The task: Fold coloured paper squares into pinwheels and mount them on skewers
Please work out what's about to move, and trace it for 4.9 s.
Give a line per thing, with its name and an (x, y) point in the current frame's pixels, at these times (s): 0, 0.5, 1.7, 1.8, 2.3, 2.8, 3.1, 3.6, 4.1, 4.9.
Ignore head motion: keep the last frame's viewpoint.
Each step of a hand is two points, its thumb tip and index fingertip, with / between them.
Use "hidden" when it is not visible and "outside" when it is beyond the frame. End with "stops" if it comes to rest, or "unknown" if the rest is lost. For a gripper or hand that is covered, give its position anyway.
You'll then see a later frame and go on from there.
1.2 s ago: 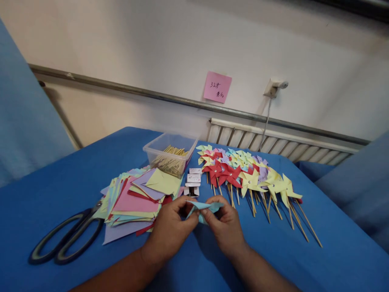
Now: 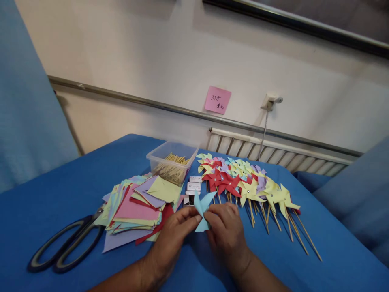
light blue paper pinwheel: (202, 210) (193, 206) (205, 217) (208, 227) (211, 235) (213, 236) (207, 223) (200, 201) (205, 200) (197, 201)
wooden skewer: hidden hidden hidden hidden hidden hidden (205, 150) (201, 222) (207, 220) (192, 232)
left hand: (203, 215)/(208, 210) (198, 207)/(201, 207) (205, 216)/(203, 214) (208, 222)/(204, 220) (208, 239)/(206, 236) (209, 241)/(208, 238) (208, 223)/(205, 222) (205, 206)/(202, 209) (211, 204)/(203, 207) (200, 201)/(195, 204)
right hand: (210, 222)/(202, 217) (206, 231)/(194, 216) (222, 202)/(222, 194) (217, 192)/(218, 183) unknown

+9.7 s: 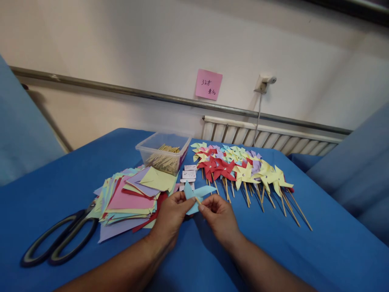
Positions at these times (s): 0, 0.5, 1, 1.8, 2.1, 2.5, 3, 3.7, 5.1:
light blue paper pinwheel: (196, 197) (197, 196) (197, 196) (199, 197) (198, 197) (198, 196) (199, 192) (202, 194) (217, 171)
wooden skewer: (200, 204) (200, 203) (200, 202) (202, 202) (202, 201) (202, 201) (203, 198) (211, 220) (218, 190)
left hand: (199, 197)/(194, 200) (199, 198)/(193, 199) (199, 197)/(193, 200) (201, 199)/(195, 199) (199, 199)/(196, 198) (199, 200)/(196, 196) (199, 196)/(198, 194) (198, 192)/(196, 188) (191, 185)/(189, 182)
right hand: (198, 205)/(204, 208) (199, 203)/(204, 208) (200, 201)/(205, 208) (200, 200)/(205, 209) (202, 198)/(207, 205) (201, 199)/(206, 206) (204, 196)/(206, 204) (202, 198)/(201, 205) (218, 185)/(219, 192)

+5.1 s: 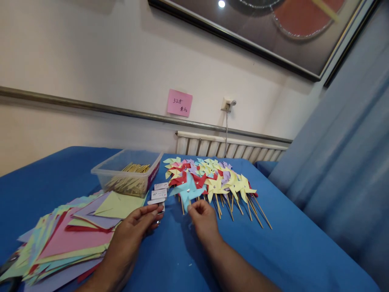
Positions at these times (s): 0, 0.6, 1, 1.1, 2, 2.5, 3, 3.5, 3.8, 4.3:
light blue paper pinwheel: (188, 191) (214, 186) (213, 186) stops
wooden skewer: (190, 211) (215, 200) (211, 207) stops
left hand: (160, 211)/(159, 207) (164, 216)/(162, 215) (166, 218)/(164, 218) (166, 218)/(164, 218) (171, 228)/(171, 231) (158, 223)/(163, 214) (158, 228)/(163, 216) (157, 226)/(161, 217) (157, 225)/(161, 216) (156, 224)/(160, 213)
right hand: (190, 206)/(192, 212) (215, 196)/(215, 204) (212, 198)/(212, 205) (212, 198)/(212, 205) (175, 228)/(174, 234) (173, 237)/(170, 239) stops

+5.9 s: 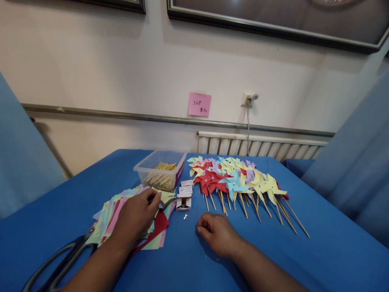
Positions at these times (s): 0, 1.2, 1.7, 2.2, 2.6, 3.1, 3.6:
pale yellow slit paper square: (165, 196) (163, 193) (164, 196) (164, 198) (165, 200) (176, 193) (201, 213)
left hand: (160, 194)/(160, 202) (153, 189)/(153, 193) unknown
right hand: (200, 229)/(199, 231) (201, 229)/(200, 232) (201, 229)/(200, 232) (201, 229)/(200, 232) (201, 229)/(200, 232) (199, 220)/(197, 230) (209, 207)/(208, 210)

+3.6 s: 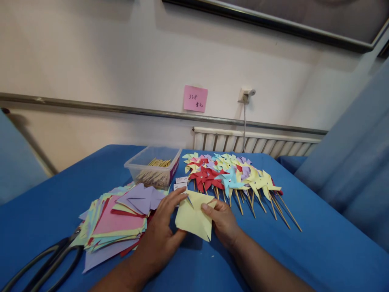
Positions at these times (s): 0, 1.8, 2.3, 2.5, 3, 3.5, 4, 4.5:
pale yellow slit paper square: (195, 214) (195, 218) (180, 212) (176, 212) (177, 211) (178, 211) (183, 212) (183, 212)
right hand: (204, 206)/(203, 208) (201, 208)/(198, 208) (200, 221)/(197, 201) (193, 238)/(180, 225) (191, 237)/(180, 225) (192, 228)/(188, 228) (196, 222)/(195, 226) (195, 222)/(195, 227)

